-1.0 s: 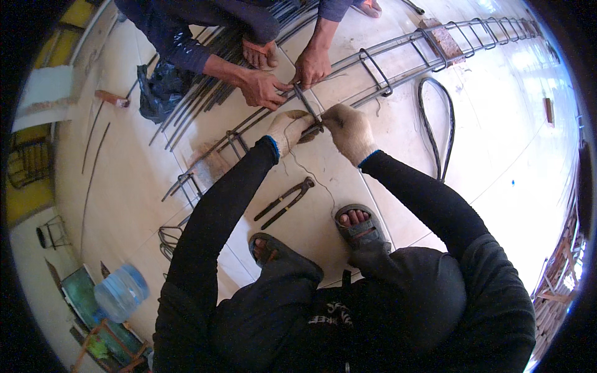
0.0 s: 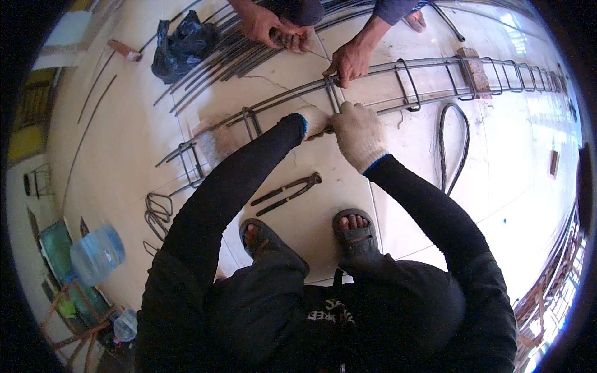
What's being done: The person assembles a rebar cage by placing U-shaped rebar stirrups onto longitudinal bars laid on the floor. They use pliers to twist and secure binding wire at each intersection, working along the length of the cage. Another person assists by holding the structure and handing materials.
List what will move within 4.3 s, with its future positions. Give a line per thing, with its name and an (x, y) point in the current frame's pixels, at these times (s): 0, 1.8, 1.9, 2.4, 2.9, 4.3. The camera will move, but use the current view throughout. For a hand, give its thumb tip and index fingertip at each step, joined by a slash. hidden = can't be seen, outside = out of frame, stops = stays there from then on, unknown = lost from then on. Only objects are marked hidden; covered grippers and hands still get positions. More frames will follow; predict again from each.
thin binding wire strand: hidden (338, 168) (340, 171) (346, 183) (351, 187) hidden
left hand: (332, 123)/(321, 134) (333, 200)/(327, 182) (336, 202)/(329, 186) (340, 214)/(363, 223) (349, 175)/(343, 157) (341, 164)/(331, 170)
right hand: (339, 127)/(340, 124) (338, 132)/(343, 124) (338, 131)/(343, 123) (339, 125)/(343, 121) (341, 125)/(342, 121) (335, 132)/(339, 111)

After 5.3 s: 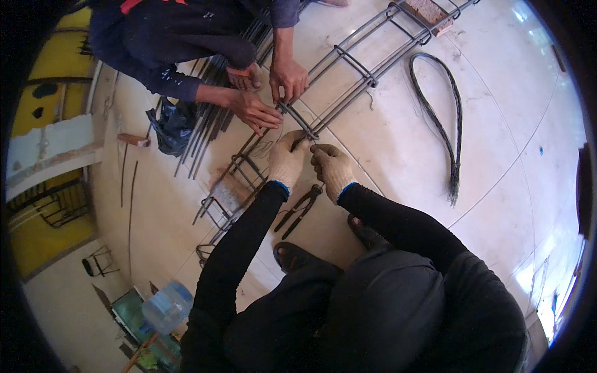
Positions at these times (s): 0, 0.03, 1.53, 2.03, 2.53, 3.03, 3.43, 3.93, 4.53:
thin binding wire strand: (312, 147) (312, 148) (326, 200) (328, 201) (342, 180) (334, 187) (309, 177) (318, 184) (367, 175)
left hand: (307, 140)/(303, 135) (308, 140)/(304, 136) (311, 138)/(305, 127) (309, 134)/(307, 130) (309, 140)/(309, 134) (308, 138)/(303, 130) (304, 125)/(302, 129) (303, 122)/(301, 129) (315, 146)/(310, 144)
right hand: (315, 150)/(312, 149) (315, 151)/(311, 149) (316, 146)/(314, 146) (316, 148)/(316, 147) (319, 138)/(312, 131) (307, 128)/(305, 136) (313, 132)/(311, 141) (311, 138)/(313, 138) (308, 127)/(317, 128)

